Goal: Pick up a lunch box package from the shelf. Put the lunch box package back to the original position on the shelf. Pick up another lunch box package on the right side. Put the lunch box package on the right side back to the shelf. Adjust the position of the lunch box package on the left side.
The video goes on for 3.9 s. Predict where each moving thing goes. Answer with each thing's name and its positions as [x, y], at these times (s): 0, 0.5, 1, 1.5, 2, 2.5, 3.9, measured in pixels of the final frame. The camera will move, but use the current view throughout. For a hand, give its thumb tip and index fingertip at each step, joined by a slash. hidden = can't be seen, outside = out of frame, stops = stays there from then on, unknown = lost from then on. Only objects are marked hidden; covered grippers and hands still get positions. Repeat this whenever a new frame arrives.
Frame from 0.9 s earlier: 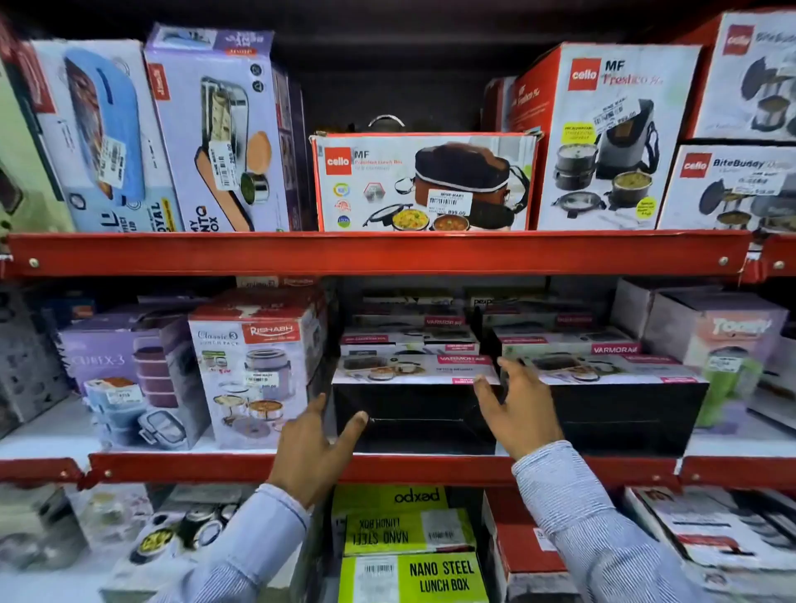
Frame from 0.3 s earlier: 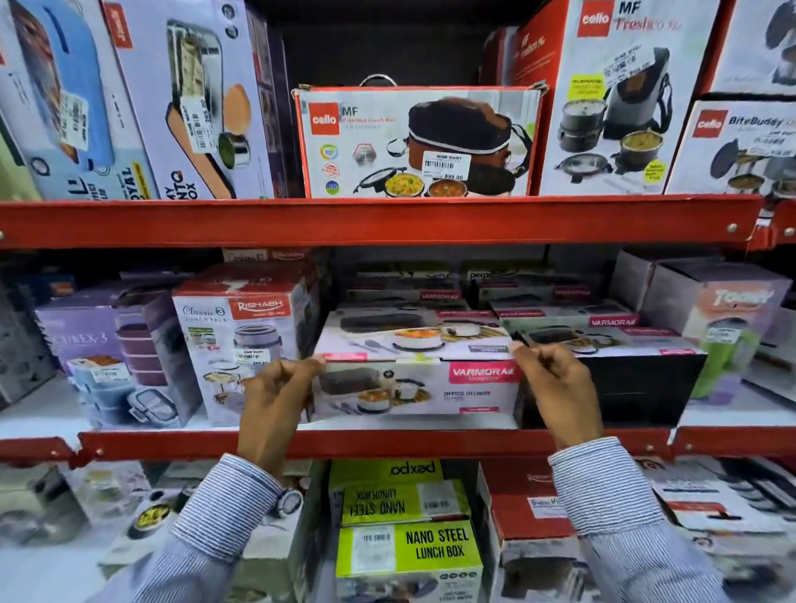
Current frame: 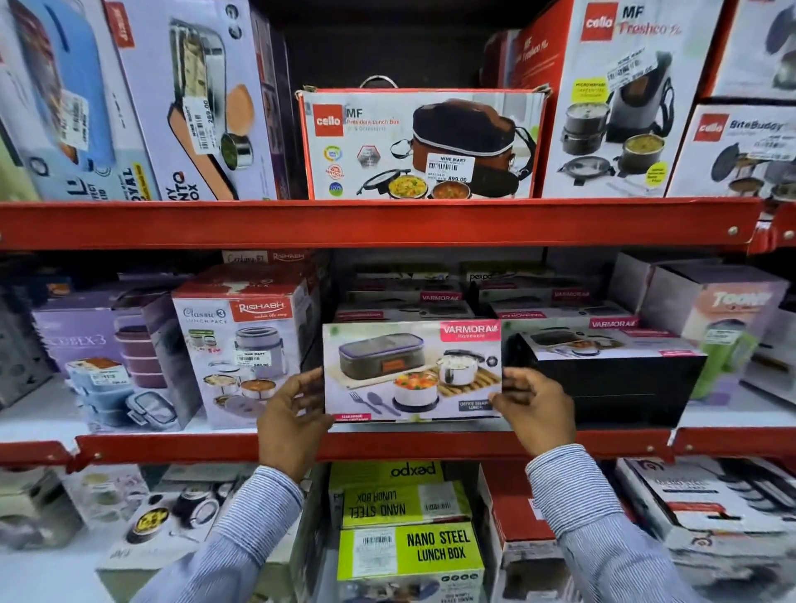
Varmora lunch box package: [607, 377] [607, 377] [607, 377] [631, 365] [608, 348] [593, 379] [619, 385]
left hand: [324, 429]/[327, 381] [327, 423]/[321, 396] [557, 390]/[525, 361] [606, 345]/[556, 362] [535, 385]/[526, 349] [539, 418]/[513, 384] [351, 428]/[327, 400]
right hand: [492, 401]/[498, 377] [496, 420]/[499, 400] [677, 387]/[694, 371] [731, 346]/[700, 349] [694, 390]/[698, 350] [664, 414]/[668, 390] [491, 436]/[504, 388]

